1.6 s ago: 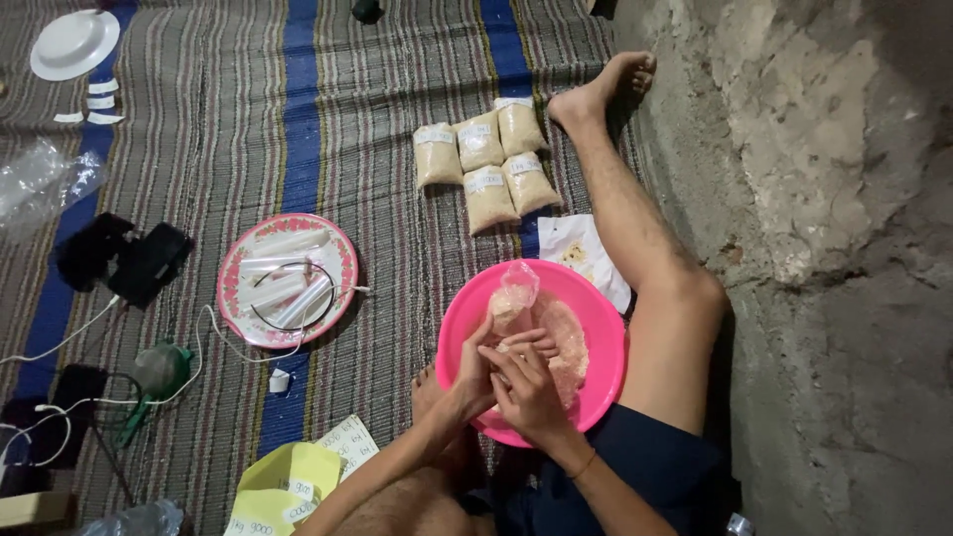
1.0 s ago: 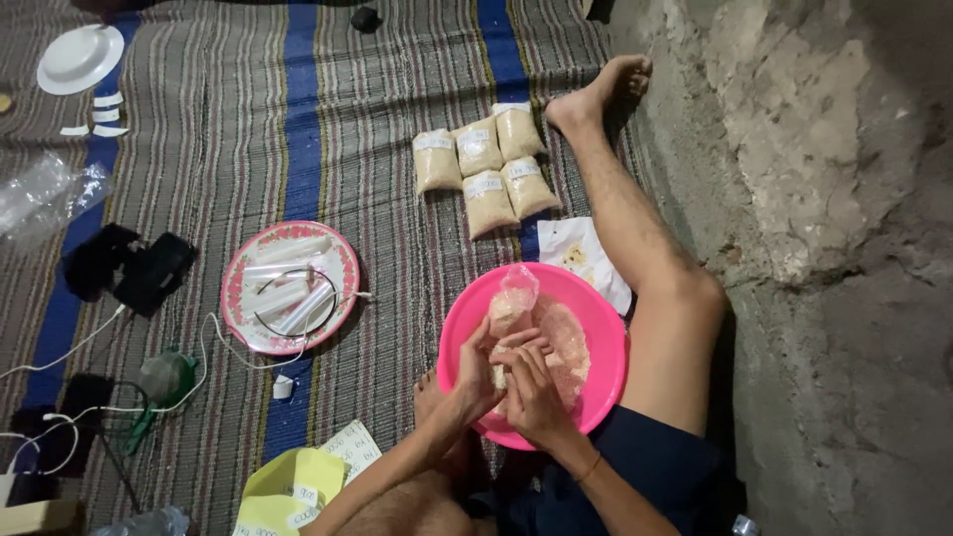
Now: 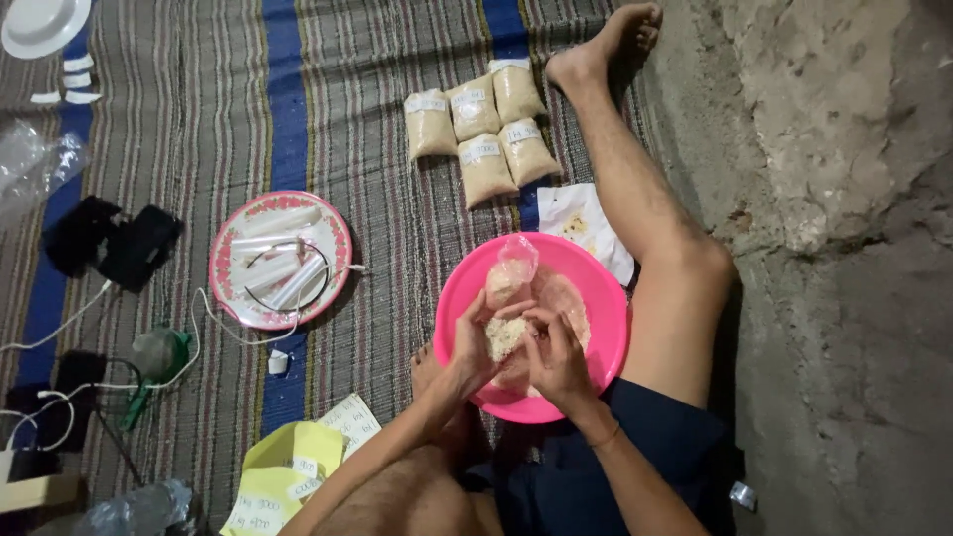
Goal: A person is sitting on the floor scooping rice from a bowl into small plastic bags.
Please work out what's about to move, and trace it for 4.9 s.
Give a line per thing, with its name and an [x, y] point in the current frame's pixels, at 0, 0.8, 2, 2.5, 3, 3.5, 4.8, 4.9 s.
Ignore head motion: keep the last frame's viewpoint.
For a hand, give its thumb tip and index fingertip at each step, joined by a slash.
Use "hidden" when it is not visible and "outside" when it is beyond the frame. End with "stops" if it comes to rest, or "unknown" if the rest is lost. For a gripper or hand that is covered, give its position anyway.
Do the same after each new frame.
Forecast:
left hand: [475, 288]/[521, 299] [479, 285]/[529, 302] [476, 286]/[529, 300] [473, 287]/[522, 299] [475, 282]/[530, 295] [499, 292]/[540, 298] [476, 281]/[534, 293] [474, 282]/[531, 291]
right hand: [525, 334]/[523, 316] [596, 271]/[606, 252] [520, 342]/[499, 322] [529, 336]/[508, 310] [535, 344]/[508, 316] [509, 332]/[494, 307] [542, 333]/[523, 310] [536, 336]/[513, 312]

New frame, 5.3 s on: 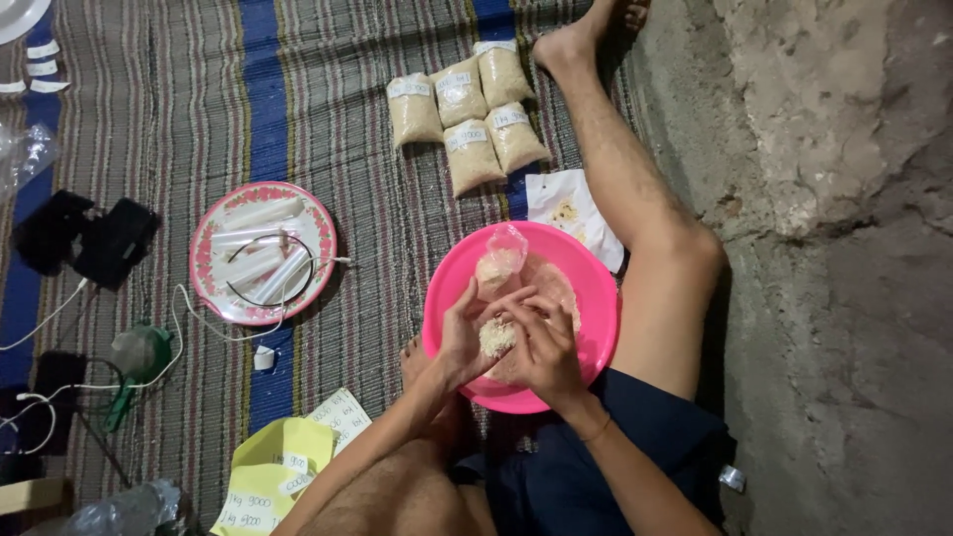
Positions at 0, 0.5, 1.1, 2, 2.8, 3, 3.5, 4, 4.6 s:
left hand: [465, 275]/[515, 289] [475, 271]/[491, 295] [469, 273]/[486, 300] [473, 271]/[483, 301] [463, 274]/[512, 293] [470, 277]/[519, 292] [471, 278]/[516, 281] [466, 281]/[510, 280] [466, 277]/[517, 278]
right hand: [522, 322]/[504, 299] [505, 325]/[494, 293] [511, 324]/[500, 295] [504, 330]/[486, 297] [505, 327]/[502, 292] [546, 266]/[549, 250] [584, 229]/[593, 226] [513, 332]/[490, 302] [512, 336]/[491, 301]

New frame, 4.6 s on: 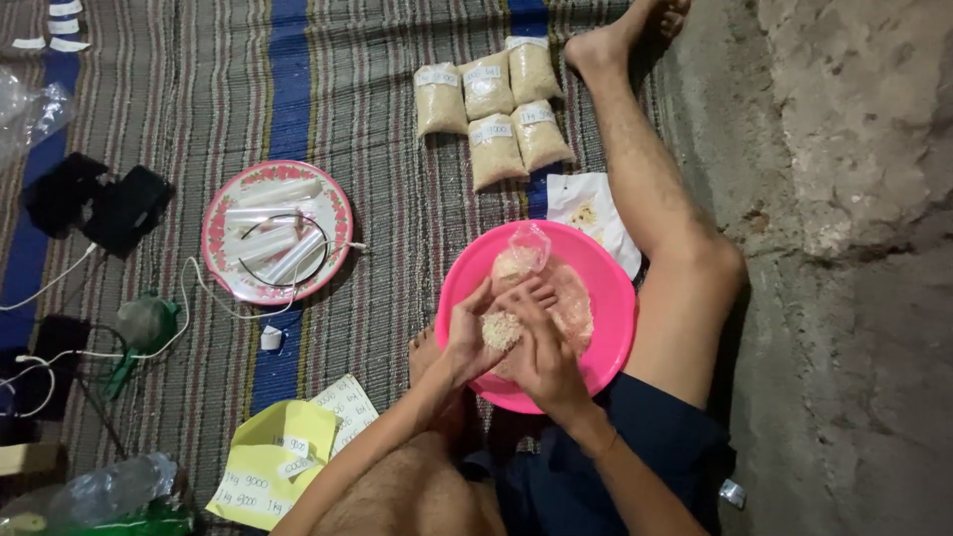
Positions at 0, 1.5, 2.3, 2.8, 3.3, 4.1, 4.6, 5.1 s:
left hand: [481, 271]/[532, 275] [496, 285]/[543, 282] [486, 273]/[535, 281] [483, 269]/[530, 273] [485, 278]/[528, 272] [476, 274]/[524, 270] [504, 283]/[546, 286] [524, 264]/[554, 282]
right hand: [525, 334]/[507, 297] [489, 323]/[479, 286] [565, 252]/[569, 249] [561, 292]/[556, 282] [508, 372]/[491, 324] [515, 375]/[487, 326] [609, 347]/[606, 304] [596, 353]/[588, 318]

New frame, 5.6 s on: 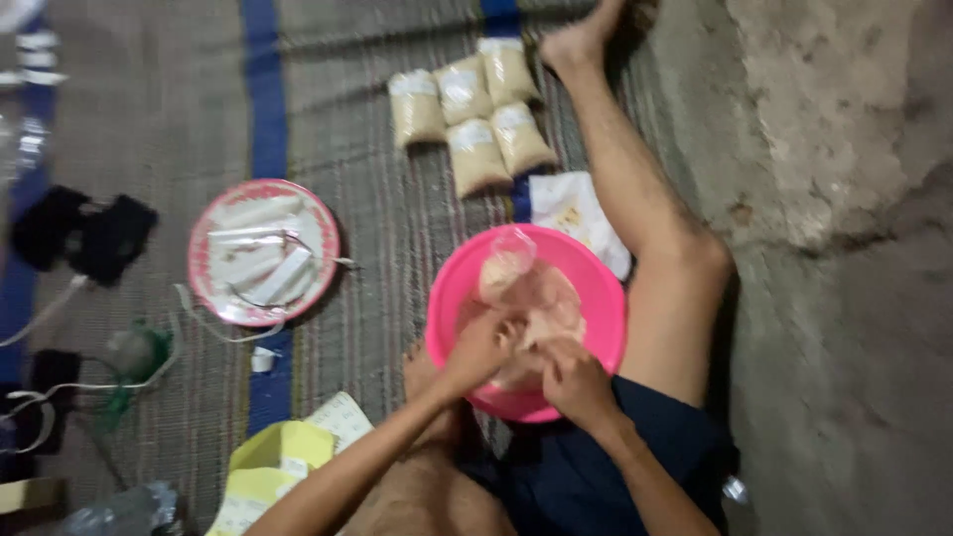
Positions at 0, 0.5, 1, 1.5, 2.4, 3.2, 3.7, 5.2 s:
left hand: [519, 341]/[525, 321] [510, 364]/[503, 361] [518, 339]/[521, 319] [512, 297]/[534, 303] [505, 301]/[525, 299] [491, 289]/[529, 284] [467, 277]/[534, 277] [471, 277]/[529, 282]
right hand: [551, 357]/[537, 345] [531, 376]/[534, 375] [535, 376]/[527, 372] [510, 291]/[502, 320] [504, 293]/[501, 331] [505, 326]/[520, 316] [517, 332]/[567, 290] [525, 310]/[525, 267]

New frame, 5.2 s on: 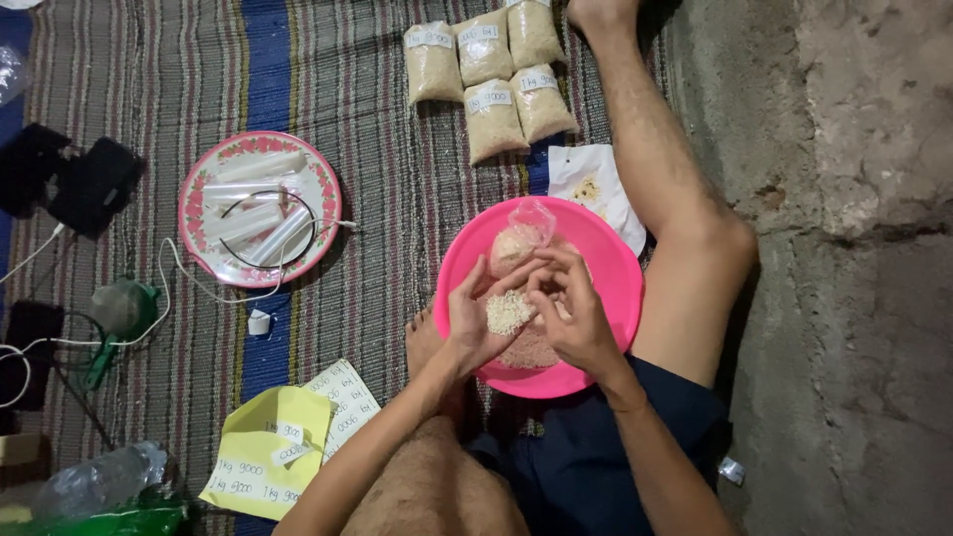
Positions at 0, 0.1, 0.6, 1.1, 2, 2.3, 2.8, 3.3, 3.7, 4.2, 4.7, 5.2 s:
handful of white rice: [508, 311] [506, 311] [503, 313] [505, 311] [501, 318] [500, 321] [503, 314] [497, 319] [491, 324] [500, 320] stops
left hand: [473, 254]/[534, 261] [473, 251]/[535, 257] [473, 252]/[537, 256] [474, 251]/[535, 254] [468, 251]/[539, 254] [469, 250]/[546, 258] [462, 248]/[541, 255] [469, 250]/[542, 255] [478, 244]/[536, 261] [464, 256]/[506, 272] [467, 249]/[534, 254] [473, 251]/[528, 254]
right hand: [532, 292]/[536, 247] [542, 294]/[552, 243] [622, 193]/[630, 151] [534, 302]/[530, 273] [532, 327]/[510, 284] [528, 328]/[498, 283] [539, 331]/[514, 296] [515, 303]/[499, 270] [490, 303]/[479, 267] [513, 285]/[512, 259] [603, 189]/[649, 163] [502, 294]/[529, 249]

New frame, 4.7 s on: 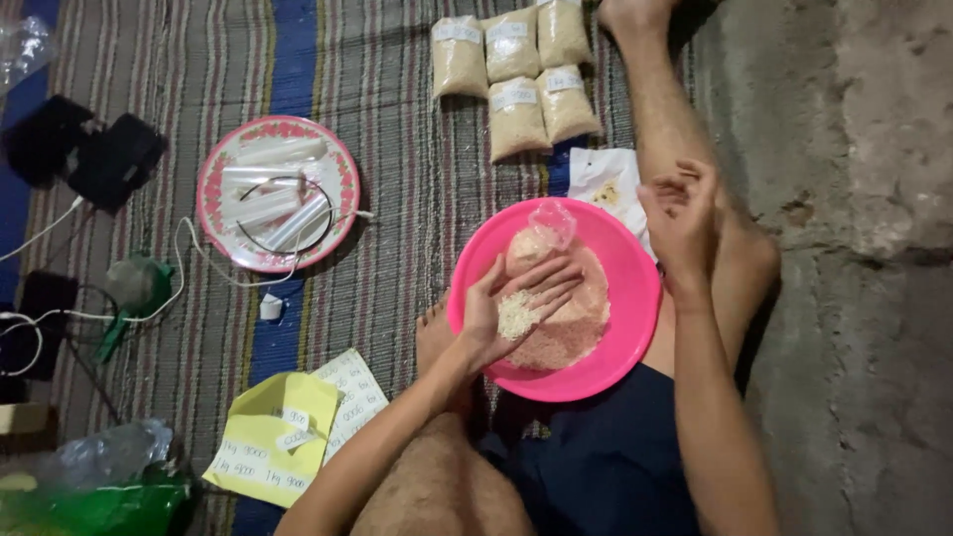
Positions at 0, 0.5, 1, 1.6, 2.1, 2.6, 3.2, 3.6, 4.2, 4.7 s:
handful of white rice: [515, 314] [514, 315] [516, 315] [516, 318] [518, 318] [512, 315] [519, 315] [521, 316] [541, 306] hidden
left hand: [493, 247]/[559, 257] [497, 250]/[552, 256] [499, 254]/[550, 261] [504, 256]/[555, 261] [508, 251]/[563, 260] [502, 256]/[550, 264] [488, 249]/[548, 268] [486, 251]/[564, 265] [538, 263]/[565, 270] [539, 264]/[565, 268]
right hand: [633, 196]/[682, 173] [525, 294]/[557, 251] [521, 291]/[552, 247] [529, 300]/[575, 261] [529, 299]/[579, 256] [503, 333]/[563, 264] [501, 332]/[510, 282] [519, 346]/[534, 304] [618, 351]/[624, 328] [563, 328]/[557, 302]

